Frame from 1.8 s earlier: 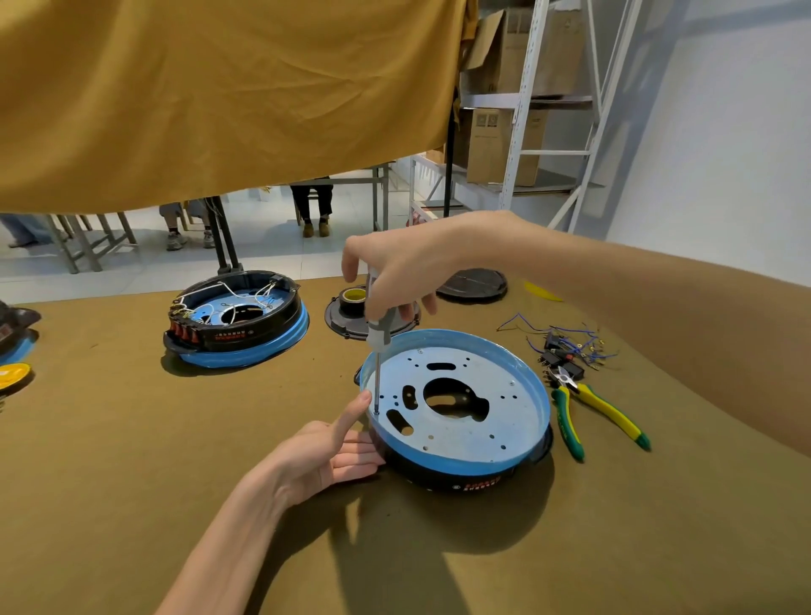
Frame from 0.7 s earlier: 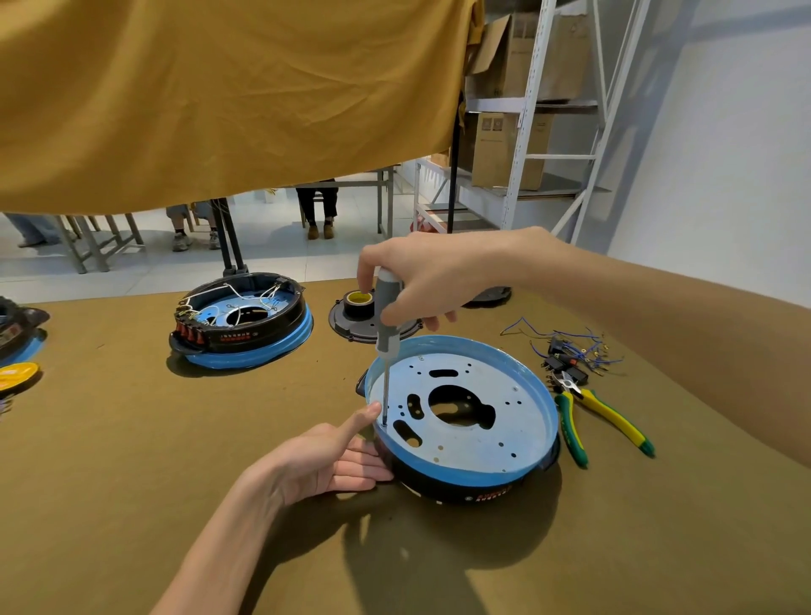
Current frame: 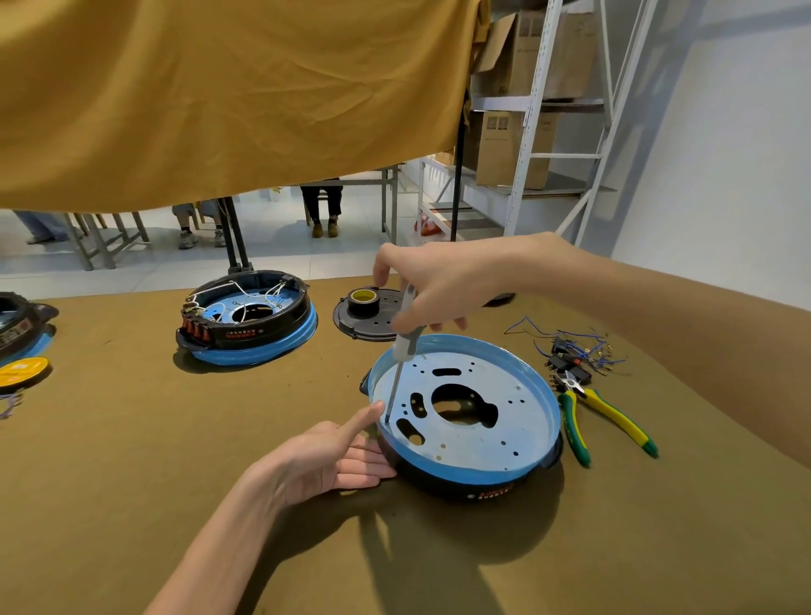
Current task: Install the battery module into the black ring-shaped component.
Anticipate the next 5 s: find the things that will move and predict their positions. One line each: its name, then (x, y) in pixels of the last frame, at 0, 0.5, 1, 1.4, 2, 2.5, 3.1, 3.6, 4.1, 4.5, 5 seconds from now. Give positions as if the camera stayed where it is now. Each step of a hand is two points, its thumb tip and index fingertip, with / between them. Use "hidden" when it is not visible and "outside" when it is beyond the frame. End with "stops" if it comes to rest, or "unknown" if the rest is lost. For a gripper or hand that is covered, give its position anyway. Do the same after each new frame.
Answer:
black and blue ring-shaped housing: (463, 415) (463, 416) (462, 416) (462, 415) (463, 416) (463, 417) (464, 417) (428, 363) (457, 415) stops
gray and white screwdriver: (405, 345) (401, 348) (393, 344) (401, 346) (405, 346) (405, 353) (439, 352) (615, 404) (613, 455) (598, 457) (607, 443)
yellow and green cutting pliers: (592, 413) (592, 413) (592, 413) (592, 413) (592, 413) (592, 413) (592, 413) (592, 413) (592, 413) (612, 416) (681, 446)
left hand: (389, 406)/(382, 450) (389, 410)/(384, 451) (389, 409)/(384, 449) (389, 407)/(383, 451) (390, 409)/(384, 450) (388, 408)/(384, 450) (400, 411)/(384, 439) (412, 357)/(388, 326) (474, 495)/(495, 414) (474, 462)/(453, 404) (478, 443)/(454, 419)
right hand: (388, 317)/(381, 285) (379, 318)/(373, 286) (369, 316)/(371, 286) (371, 305)/(380, 285) (387, 320)/(388, 293) (380, 326)/(404, 316) (415, 327)/(428, 312) (548, 375)/(562, 374) (544, 433)/(546, 409) (552, 421)/(561, 417) (614, 439)/(608, 435)

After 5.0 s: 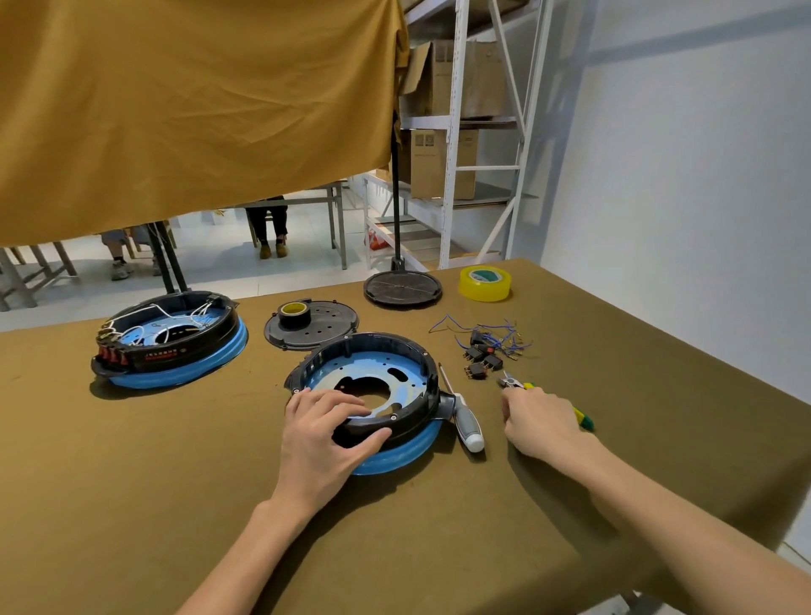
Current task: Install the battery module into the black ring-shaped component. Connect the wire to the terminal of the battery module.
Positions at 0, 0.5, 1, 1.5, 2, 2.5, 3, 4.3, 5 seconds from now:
yellow and green cutting pliers: (547, 406) (526, 378) stops
small black socket module: (480, 339) (480, 339) (480, 339) (480, 339) (480, 339) (472, 334) (451, 331) (407, 362) (406, 372)
left hand: (384, 427)/(367, 410) (389, 421)/(372, 413) (375, 411)/(363, 421) (337, 397)/(347, 385) (353, 384)/(366, 391) (351, 385)/(363, 398) (349, 389)/(362, 385) (398, 367)/(399, 356) (401, 376)/(401, 363)
right hand: (515, 412)/(511, 410) (475, 370)/(480, 357) (444, 361)/(450, 352) (428, 363)/(433, 352) (482, 341)/(480, 343) (470, 337)/(479, 334) (465, 333)/(443, 326) (413, 356)/(401, 355) (419, 370)/(406, 361)

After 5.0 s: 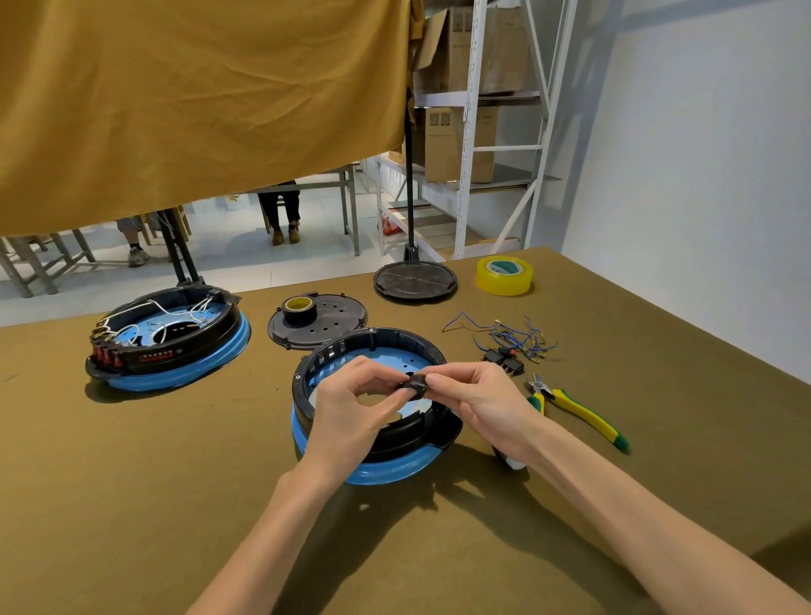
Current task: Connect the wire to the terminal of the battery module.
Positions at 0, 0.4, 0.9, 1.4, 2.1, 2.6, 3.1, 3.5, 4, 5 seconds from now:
small black socket module: (416, 384) (417, 382) (427, 380) (432, 395) (431, 394) (431, 398) (432, 404) (434, 397) stops
left hand: (410, 389)/(410, 375) (413, 391)/(408, 370) (425, 403)/(416, 376) (417, 404)/(415, 367) (430, 414)/(425, 375) (418, 399)/(436, 371) (415, 404)/(438, 381) (425, 396)/(434, 376) (424, 395)/(433, 371) (423, 399)/(428, 376)
right hand: (431, 381)/(416, 371) (421, 394)/(415, 359) (433, 387)/(431, 364) (429, 406)/(427, 356) (422, 387)/(437, 370) (439, 412)/(442, 392) (446, 410)/(439, 386) (445, 402)/(439, 383) (442, 395)/(436, 375) (444, 397)/(433, 377)

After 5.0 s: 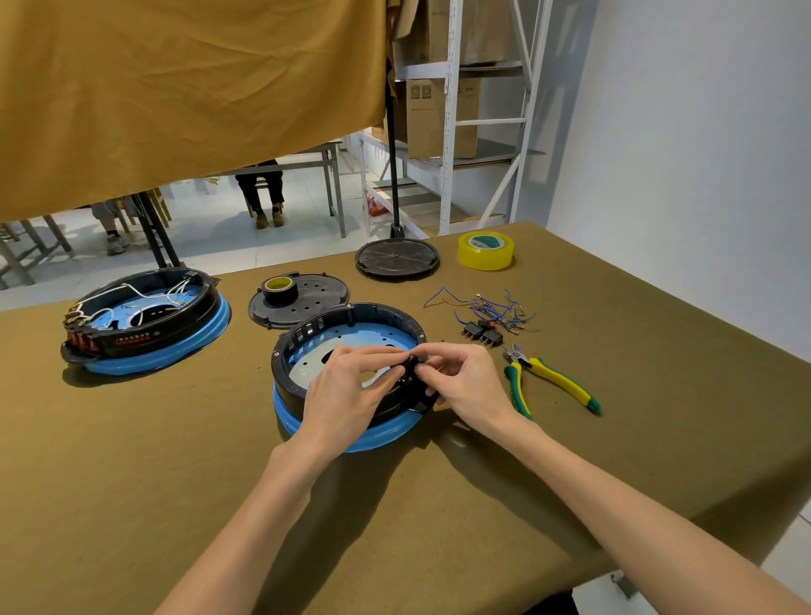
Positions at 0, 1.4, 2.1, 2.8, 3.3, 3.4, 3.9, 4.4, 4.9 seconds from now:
black and blue ring-shaped housing: (351, 375) (342, 393) (338, 396) stops
small black socket module: (412, 365) (395, 373) (396, 359) (397, 361) (398, 359) (398, 357) (398, 355) (310, 338) (310, 338)
left hand: (400, 370)/(405, 347) (375, 371)/(393, 353) (393, 356)/(398, 352) (387, 360)/(396, 356) (389, 358)/(396, 354) (387, 358)/(395, 353) (388, 354)/(395, 346) (360, 353)/(369, 345) (336, 360)/(343, 355)
right hand: (421, 368)/(411, 350) (402, 361)/(416, 336) (405, 352)/(413, 333) (407, 356)/(414, 344) (407, 354)/(413, 340) (407, 353)/(414, 338) (407, 348)/(413, 334) (492, 315)/(493, 308) (477, 325)/(478, 316)

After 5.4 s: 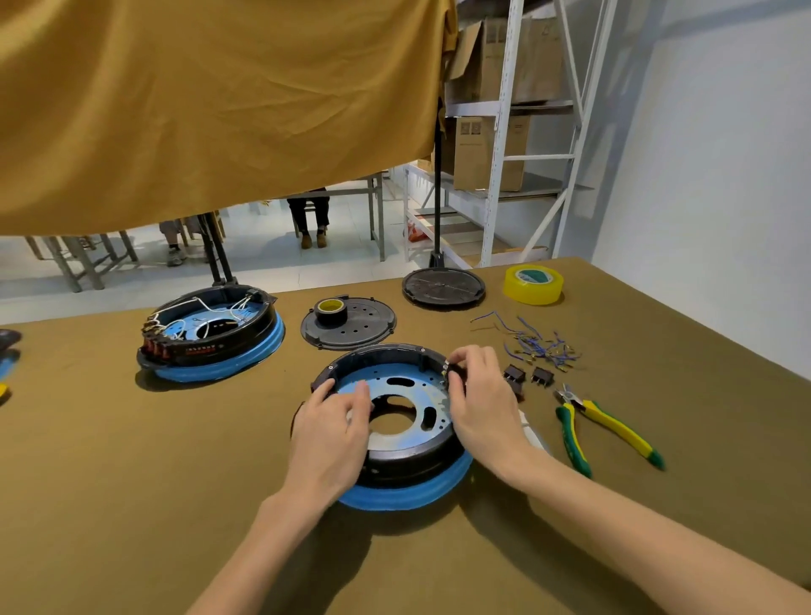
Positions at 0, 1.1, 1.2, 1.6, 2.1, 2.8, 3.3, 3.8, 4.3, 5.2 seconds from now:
black and blue ring-shaped housing: (385, 424) (383, 424) (382, 425) (382, 424) (382, 425) (383, 425) (383, 425) (382, 429) (382, 424) (357, 454)
black switch module with red rocker: (455, 372) (433, 451) (437, 454) (437, 458) (436, 460) (438, 459) (441, 475) (430, 474) (443, 459) (451, 434)
left hand: (360, 379)/(377, 417) (414, 467)/(411, 430) (412, 464)/(410, 429) (411, 465)/(410, 429) (412, 466)/(411, 431) (410, 465)/(409, 431) (412, 466)/(410, 431) (412, 477)/(416, 451) (416, 473)/(414, 424) (413, 418)/(435, 405)
right hand: (453, 369)/(451, 363) (426, 466)/(430, 436) (429, 465)/(435, 435) (429, 468)/(438, 440) (427, 471)/(442, 439) (429, 466)/(435, 446) (433, 482)/(431, 456) (423, 486)/(438, 447) (435, 465)/(438, 440) (457, 443)/(454, 422)

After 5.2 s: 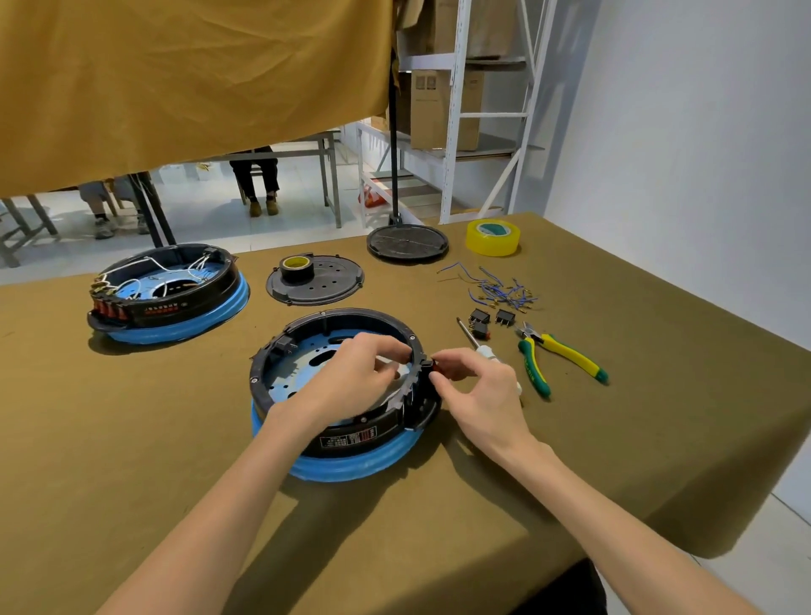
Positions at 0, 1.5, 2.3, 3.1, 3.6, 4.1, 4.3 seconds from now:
black and blue ring-shaped housing: (341, 392) (327, 394) (323, 394) stops
black switch module with red rocker: (428, 366) (411, 358) (409, 362) (403, 360) (402, 357) stops
left hand: (392, 355)/(412, 342) (396, 356)/(403, 355) (393, 358)/(399, 353) (390, 360)/(392, 357) (388, 360)/(393, 351) stops
right hand: (434, 374)/(431, 355) (410, 356)/(405, 349) (408, 367)/(405, 349) (411, 364)/(403, 347) (411, 365)/(403, 339) (411, 362)/(403, 339) (412, 357)/(403, 334)

